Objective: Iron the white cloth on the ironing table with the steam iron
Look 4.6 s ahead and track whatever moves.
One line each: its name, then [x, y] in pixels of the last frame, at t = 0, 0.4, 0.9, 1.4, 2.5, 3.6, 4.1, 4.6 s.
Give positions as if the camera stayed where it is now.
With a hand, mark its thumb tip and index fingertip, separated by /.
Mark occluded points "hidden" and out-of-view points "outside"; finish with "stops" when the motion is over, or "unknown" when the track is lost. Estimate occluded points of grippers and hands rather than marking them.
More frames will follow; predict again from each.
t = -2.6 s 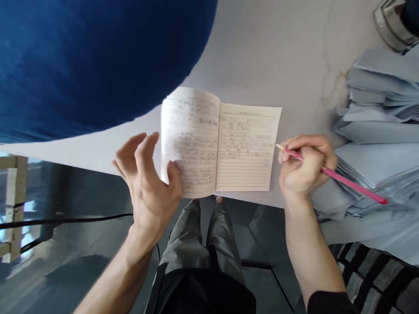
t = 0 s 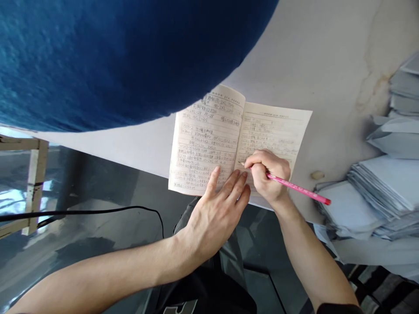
brown-covered notebook: [237, 146] [237, 146] [237, 146] [237, 146] [240, 147] [387, 240] hidden hidden
pink pencil: [285, 183] [286, 183] [286, 183] [287, 184] [304, 188] outside outside hidden
left hand: [232, 203]/[248, 184] [232, 203]/[248, 185] [233, 203]/[248, 185] [232, 203]/[248, 185] [228, 197]/[244, 180] [387, 255]/[328, 236] unknown
right hand: [259, 162]/[247, 173] [259, 163]/[246, 172] [258, 163]/[247, 173] [260, 162]/[247, 172] [280, 162]/[266, 167] outside outside unknown

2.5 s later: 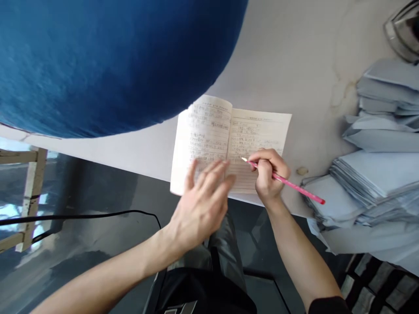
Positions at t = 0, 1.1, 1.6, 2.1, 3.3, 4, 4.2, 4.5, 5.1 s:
brown-covered notebook: [228, 148] [347, 217] hidden hidden outside outside outside outside outside
pink pencil: [283, 181] outside outside hidden hidden hidden hidden hidden hidden
left hand: [220, 193]/[234, 177] [355, 233]/[305, 220] outside unknown
right hand: [263, 159]/[251, 164] outside outside unknown

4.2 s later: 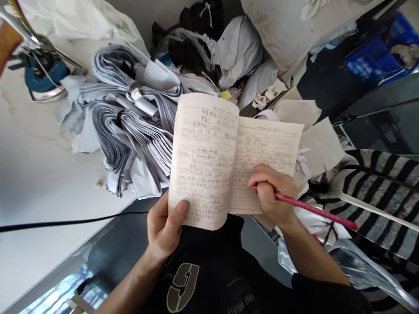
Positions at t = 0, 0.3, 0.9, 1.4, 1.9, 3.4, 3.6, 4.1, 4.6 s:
pink pencil: [304, 206] [300, 205] [297, 206] [300, 206] [297, 206] [308, 203] [313, 207] [307, 204] [306, 203]
left hand: [181, 203]/[184, 205] [175, 204]/[177, 212] [171, 207]/[177, 202] [178, 206]/[181, 206] [179, 207]/[184, 206] [176, 208]/[183, 205] [178, 207]/[185, 204] [181, 209]/[188, 211] [184, 211]/[193, 207]

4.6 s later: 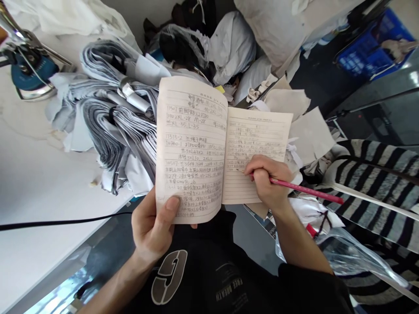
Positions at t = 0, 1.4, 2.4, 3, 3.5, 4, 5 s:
brown-covered notebook: [224, 154] hidden [248, 184] [259, 182] [245, 177] [239, 169] [262, 155]
pink pencil: [295, 188] outside [325, 238] [342, 234] [364, 244] [373, 235] [331, 193]
right hand: [257, 170]/[246, 180] [333, 286]/[301, 272] [305, 199]/[287, 186] [319, 199]/[292, 192] [346, 204]/[315, 195] [350, 192]/[319, 196] [292, 175]/[281, 183]

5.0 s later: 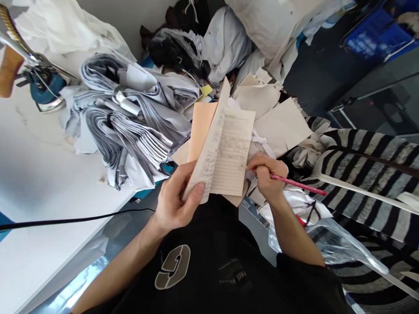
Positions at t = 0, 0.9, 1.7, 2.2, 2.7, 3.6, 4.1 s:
brown-covered notebook: [221, 148] [193, 155] [193, 160] [192, 159] [220, 168] [226, 160] [219, 153]
pink pencil: [289, 181] [285, 183] [288, 185] [289, 184] [291, 186] [287, 181] [291, 193]
left hand: [203, 187]/[201, 166] [152, 192]/[137, 160] [156, 198]/[142, 167] [155, 198]/[142, 168] [183, 200]/[202, 174] [203, 175]/[195, 152] [211, 187]/[204, 160]
right hand: [258, 166]/[247, 173] [270, 159]/[262, 155] [272, 160]/[259, 162] [278, 160]/[257, 163] [284, 158]/[269, 155] [275, 156]/[272, 150] [290, 167]/[281, 158]

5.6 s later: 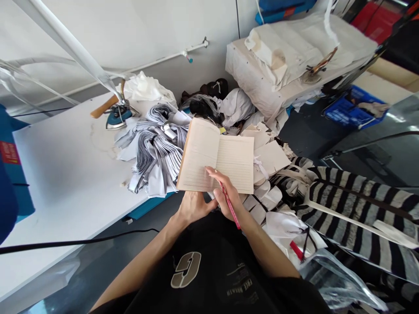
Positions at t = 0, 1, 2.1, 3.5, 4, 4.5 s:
brown-covered notebook: [217, 160] [227, 158] [218, 160] [213, 154] stops
pink pencil: [228, 201] [249, 193] [290, 178] [250, 171] stops
left hand: [216, 193]/[213, 174] [213, 169]/[213, 164] [200, 156]/[195, 171] [187, 157]/[181, 172] unknown
right hand: [215, 191]/[210, 174] [237, 177]/[236, 162] [275, 158]/[259, 158] [235, 167]/[228, 171] stops

